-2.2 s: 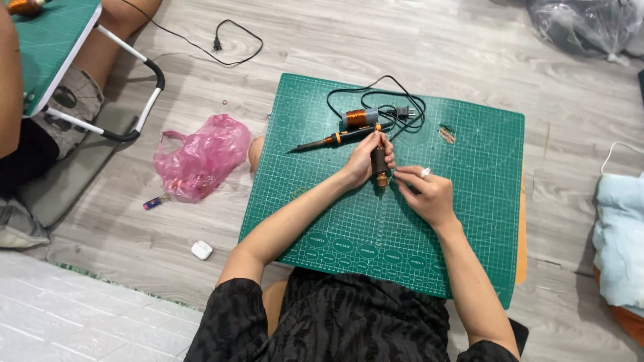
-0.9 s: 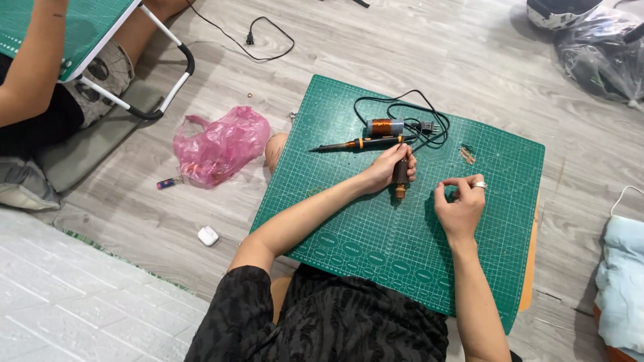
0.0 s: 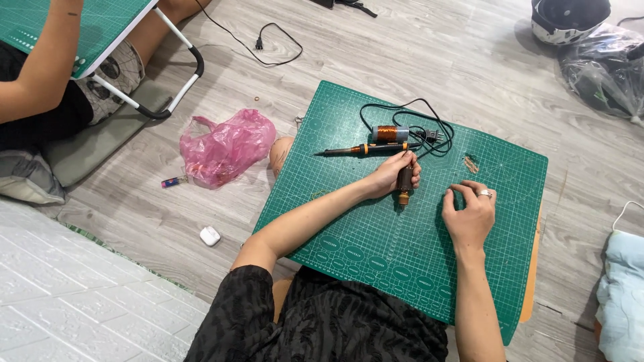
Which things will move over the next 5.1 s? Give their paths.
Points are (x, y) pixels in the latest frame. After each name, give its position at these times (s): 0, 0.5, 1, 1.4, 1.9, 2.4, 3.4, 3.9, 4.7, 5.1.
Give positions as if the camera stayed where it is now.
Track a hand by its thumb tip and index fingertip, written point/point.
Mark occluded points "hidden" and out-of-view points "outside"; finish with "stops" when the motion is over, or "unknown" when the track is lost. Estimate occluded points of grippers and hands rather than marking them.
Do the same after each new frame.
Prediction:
right hand: (451, 192)/(453, 189) (468, 190)/(474, 176) (454, 195)/(473, 175) (416, 200)/(409, 194) (414, 203)/(412, 204) (424, 202)/(426, 205) (413, 202)/(415, 204) (422, 195)/(419, 196) (411, 207)/(408, 209) (444, 201)/(439, 203)

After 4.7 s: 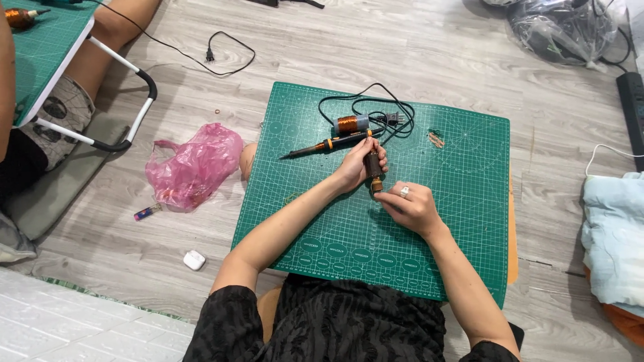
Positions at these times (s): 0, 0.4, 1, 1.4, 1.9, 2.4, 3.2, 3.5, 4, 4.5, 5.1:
right hand: (380, 193)/(378, 195) (413, 180)/(408, 183) (396, 190)/(395, 179) (394, 181)/(393, 184) (406, 180)/(394, 181) (419, 176)/(421, 155) (389, 191)/(386, 195) (398, 189)/(387, 188) (425, 168)/(424, 167) (393, 181)/(394, 184) (386, 198)/(382, 198)

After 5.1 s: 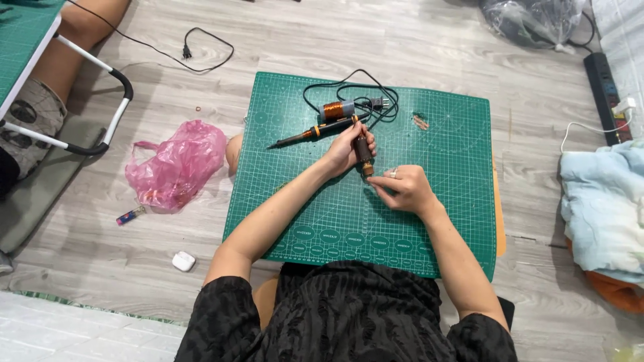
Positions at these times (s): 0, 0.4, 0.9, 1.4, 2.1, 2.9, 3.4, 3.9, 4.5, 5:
right hand: (376, 180)/(372, 181) (410, 149)/(405, 147) (372, 184)/(373, 186) (408, 162)/(404, 155) (399, 165)/(388, 157) (381, 166)/(378, 164) (379, 167)/(379, 168) stops

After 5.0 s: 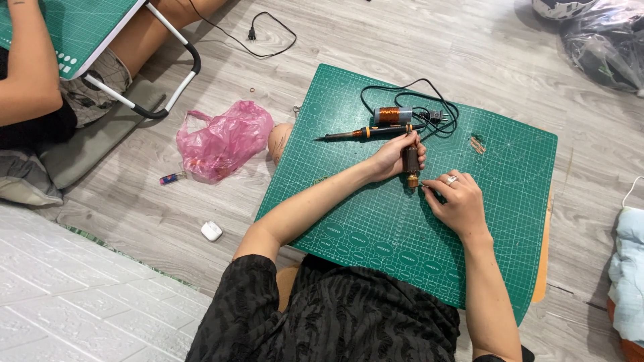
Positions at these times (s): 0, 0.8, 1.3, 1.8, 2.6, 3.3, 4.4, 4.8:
motor rotor with copper windings: (411, 160) (409, 160) (410, 159) (409, 162) (409, 170) (419, 176) (436, 210) (434, 212)
left hand: (413, 128)/(417, 140) (413, 129)/(417, 140) (410, 127)/(415, 139) (411, 130)/(415, 141) (418, 143)/(418, 151) (428, 176)/(429, 165) (450, 217)/(454, 211) (445, 223)/(452, 218)
right hand: (425, 183)/(427, 184) (424, 183)/(426, 185) (415, 196)/(416, 195) (470, 170)/(468, 166) (497, 166)/(510, 159) (433, 185)/(432, 182) (459, 174)/(467, 172) (459, 175)/(464, 172)

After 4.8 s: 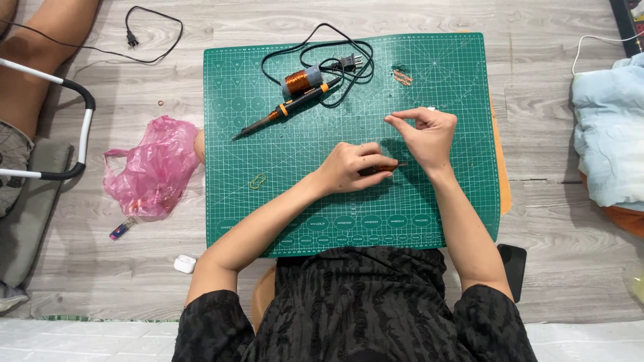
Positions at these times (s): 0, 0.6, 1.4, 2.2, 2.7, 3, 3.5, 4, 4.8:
motor rotor with copper windings: (376, 167) (376, 164) (366, 151) (353, 139) (375, 175) (378, 179) (377, 181) (377, 179) (375, 167)
left hand: (390, 174)/(396, 166) (388, 169)/(384, 133) (381, 156)/(376, 142) (367, 135)/(366, 133) (384, 178)/(394, 164) (385, 183)/(397, 176) (391, 186)/(394, 174) (388, 191)/(387, 152) (389, 168)/(380, 166)
right hand: (390, 118)/(392, 114) (388, 118)/(391, 118) (389, 114)/(393, 117) (389, 133)/(383, 130) (398, 122)/(398, 113) (388, 126)/(389, 116) (382, 118)/(383, 99) (395, 108)/(401, 98) (418, 101)/(418, 93)

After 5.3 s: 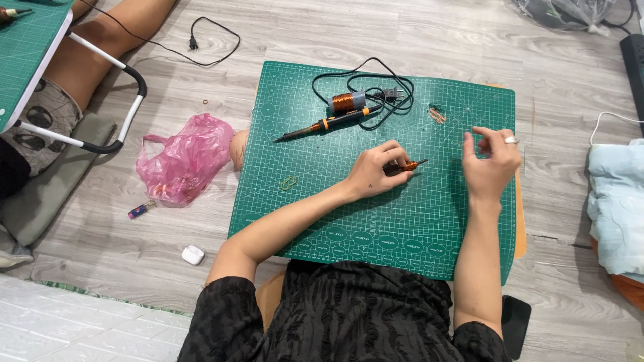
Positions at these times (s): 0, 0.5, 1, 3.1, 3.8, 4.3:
right hand: (470, 133)/(473, 128) (477, 138)/(487, 136) (489, 154)/(484, 132) unknown

